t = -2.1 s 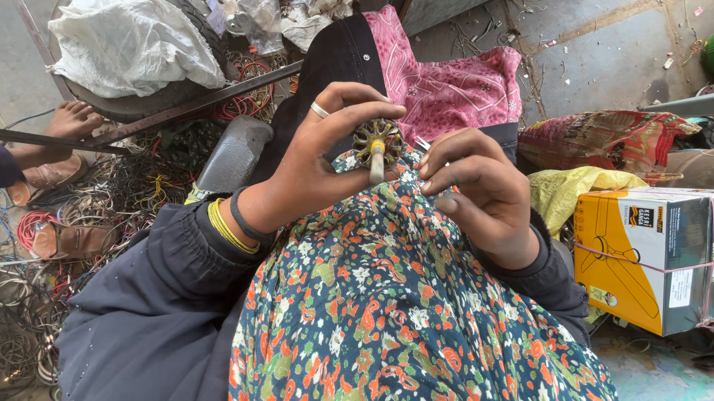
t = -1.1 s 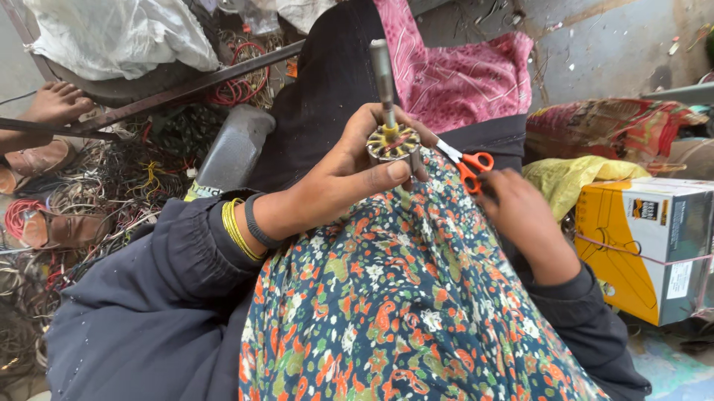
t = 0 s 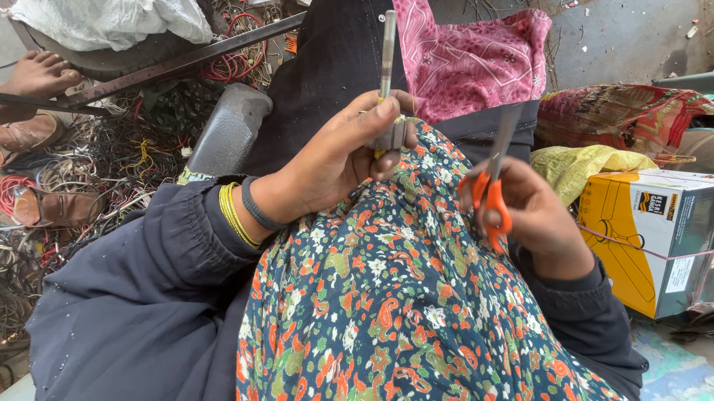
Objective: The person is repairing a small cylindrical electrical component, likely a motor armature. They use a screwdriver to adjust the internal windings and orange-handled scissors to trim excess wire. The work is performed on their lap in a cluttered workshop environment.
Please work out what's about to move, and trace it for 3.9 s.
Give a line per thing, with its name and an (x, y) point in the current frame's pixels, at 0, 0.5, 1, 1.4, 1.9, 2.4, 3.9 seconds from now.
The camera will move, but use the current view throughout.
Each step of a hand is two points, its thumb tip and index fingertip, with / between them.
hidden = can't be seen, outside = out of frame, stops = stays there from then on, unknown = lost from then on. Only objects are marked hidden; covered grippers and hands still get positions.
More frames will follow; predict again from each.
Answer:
motor armature with metal shaft: (386, 126) (384, 147) (388, 155) (399, 130) (404, 141) (399, 137) (392, 153)
orange-handled scissors: (492, 180) (442, 229) (435, 231) (431, 211) (462, 191) (465, 183) (446, 225)
left hand: (383, 100)/(415, 106) (370, 117)/(421, 126) (384, 133)/(418, 127) (402, 140)/(427, 92) (410, 177)/(435, 94) (427, 176)/(428, 95) (426, 173)/(421, 144)
right hand: (488, 214)/(475, 176) (482, 272)/(430, 236) (447, 270)/(418, 231) (429, 246)/(435, 198) (464, 208)/(462, 169) (460, 197)/(464, 160) (436, 257)/(432, 208)

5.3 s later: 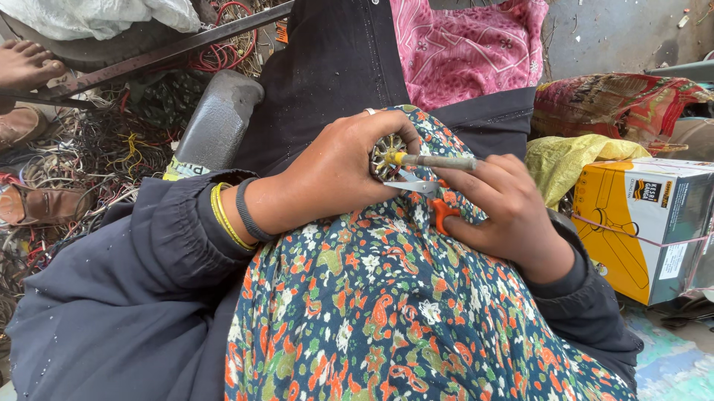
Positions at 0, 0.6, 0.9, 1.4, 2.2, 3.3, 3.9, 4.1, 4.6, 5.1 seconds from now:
motor armature with metal shaft: (392, 158) (390, 148) (385, 135) (386, 135) (385, 133) (388, 144) (390, 143) (388, 141) (388, 146) (392, 155)
orange-handled scissors: (435, 195) (428, 200) (426, 174) (427, 191) (437, 203) (439, 209) (434, 212) (432, 207) (435, 214) (440, 224)
left hand: (412, 187)/(410, 152) (399, 169)/(406, 135) (399, 156)/(402, 123) (401, 153)/(402, 120) (418, 165)/(418, 131) (411, 173)/(415, 135) (412, 155)/(416, 124) (425, 155)/(419, 127) (425, 176)/(420, 148) (416, 174)/(421, 147)
right hand: (449, 218)/(440, 173) (440, 230)/(428, 194) (440, 196)/(430, 161) (441, 221)/(427, 186) (438, 243)/(435, 193) (448, 235)/(442, 194) (443, 241)/(436, 193) (441, 239)/(436, 191) (444, 245)/(436, 193) (454, 256)/(428, 212)

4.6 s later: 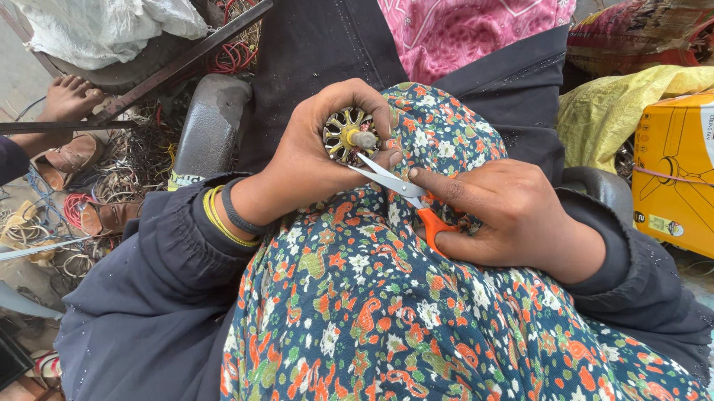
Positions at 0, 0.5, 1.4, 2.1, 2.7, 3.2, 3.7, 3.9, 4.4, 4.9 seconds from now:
motor armature with metal shaft: (350, 136) (355, 145) (348, 134) (344, 141) (349, 133) (351, 133) (341, 146) (343, 154) (355, 157) (350, 149)
orange-handled scissors: (419, 199) (433, 208) (423, 177) (430, 202) (412, 166) (411, 169) (445, 212) (436, 209) (420, 205) (425, 195)
left hand: (398, 161)/(385, 131) (389, 160)/(381, 131) (378, 173)/(382, 134) (378, 174)/(377, 134) (398, 159)/(386, 132) (403, 161)/(386, 132) (383, 160)/(376, 111) (380, 166)/(375, 113) (395, 192)/(391, 113) (396, 186)/(389, 104)
right hand: (436, 230)/(414, 178) (451, 241)/(418, 195) (436, 198)/(425, 163) (435, 228)/(423, 186) (427, 198)/(414, 138) (425, 198)/(406, 151) (461, 258)/(439, 192) (446, 248)/(426, 187) (441, 235)/(417, 183) (435, 232)/(421, 173)

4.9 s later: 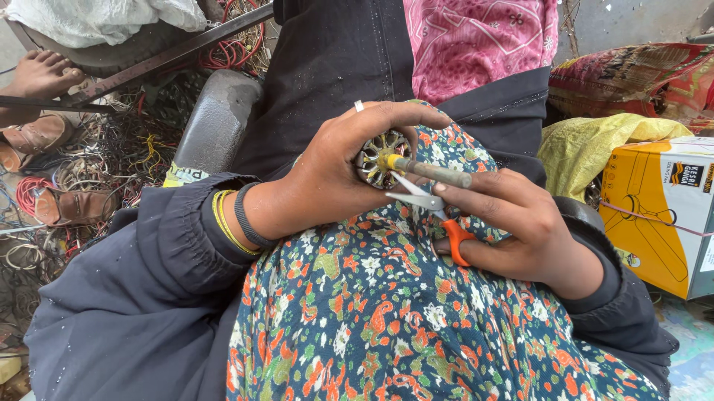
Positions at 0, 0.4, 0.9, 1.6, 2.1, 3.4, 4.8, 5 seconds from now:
motor armature with metal shaft: (386, 160) (387, 161) (385, 163) (389, 166) (388, 161) (389, 158) (371, 141) (348, 111)
orange-handled scissors: (442, 212) (443, 215) (447, 215) (453, 220) (449, 210) (441, 209) (447, 208) (506, 222)
left hand: (424, 200)/(434, 123) (425, 199)/(436, 122) (423, 200)/(439, 127) (422, 204)/(441, 131) (426, 200)/(441, 124) (420, 183)/(410, 146) (402, 169)/(398, 138) (392, 143)/(379, 115)
right hand: (446, 248)/(443, 191) (456, 244)/(445, 193) (458, 248)/(450, 197) (473, 254)/(460, 208) (464, 245)/(453, 198) (450, 250)/(441, 193) (471, 237)/(447, 196) (485, 253)/(498, 191)

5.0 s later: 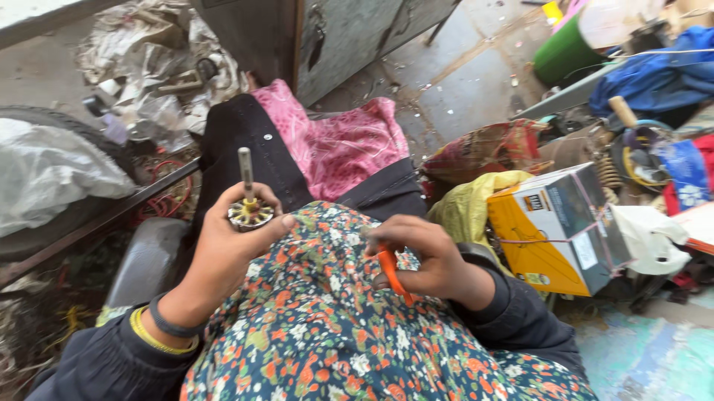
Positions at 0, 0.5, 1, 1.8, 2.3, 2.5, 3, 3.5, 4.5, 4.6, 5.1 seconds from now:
motor armature with metal shaft: (250, 208) (259, 217) (270, 223) (286, 233) (290, 238) (293, 239) (296, 241) (298, 232) (291, 224) (290, 224) (295, 230)
orange-handled scissors: (384, 256) (563, 346) (530, 340) (348, 261) (348, 262) (351, 263) (349, 266) (360, 263) (342, 253) (342, 253) (350, 262)
left hand: (290, 223)/(275, 206) (295, 228)/(283, 211) (303, 236)/(290, 211) (312, 248)/(299, 216) (314, 253)/(301, 223) (307, 254)/(301, 223) (320, 255)/(306, 228) (300, 243)/(299, 219) (314, 246)/(310, 217) (314, 245)/(309, 217) (310, 243)/(304, 212)
right hand: (380, 286)/(369, 235) (502, 380)/(560, 348) (471, 359)/(496, 309) (357, 289)/(337, 247) (355, 292)/(335, 246) (358, 290)/(339, 248) (360, 298)/(334, 252) (371, 299)/(346, 267) (342, 281)/(327, 239) (342, 283)/(326, 239) (357, 300)/(328, 256)

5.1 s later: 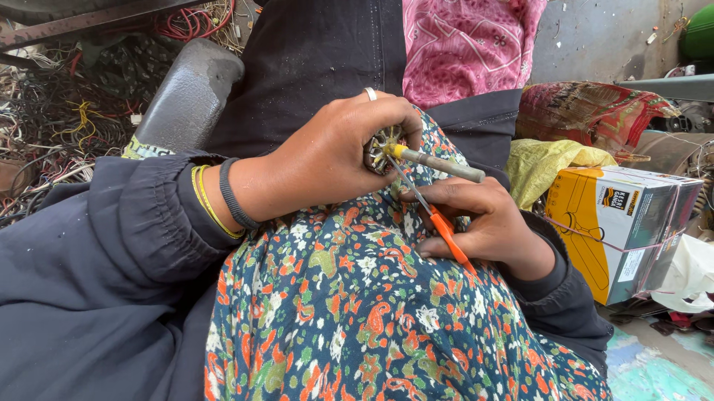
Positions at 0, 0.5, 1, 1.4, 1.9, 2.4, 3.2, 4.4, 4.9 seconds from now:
motor armature with metal shaft: (390, 150) (381, 150) (378, 137) (387, 154) (388, 154) (390, 153) (397, 178) (395, 173) (396, 171)
orange-handled scissors: (432, 212) (421, 212) (437, 211) (436, 211) (435, 209) (430, 206) (449, 225) (444, 222) (442, 220)
left hand: (400, 174)/(416, 134) (379, 160)/(403, 139) (407, 166)/(412, 131) (407, 184)/(416, 151) (398, 176)/(411, 145) (414, 185)/(418, 142) (404, 216)/(423, 181) (407, 200)/(419, 167) (407, 196)/(416, 164)
right hand: (423, 256)/(408, 194) (418, 255)/(402, 205) (425, 252)/(429, 194) (424, 244)/(432, 193) (441, 231)/(438, 188) (427, 226)/(429, 179) (463, 241)/(451, 197) (457, 237)/(448, 194) (454, 239)/(441, 194)

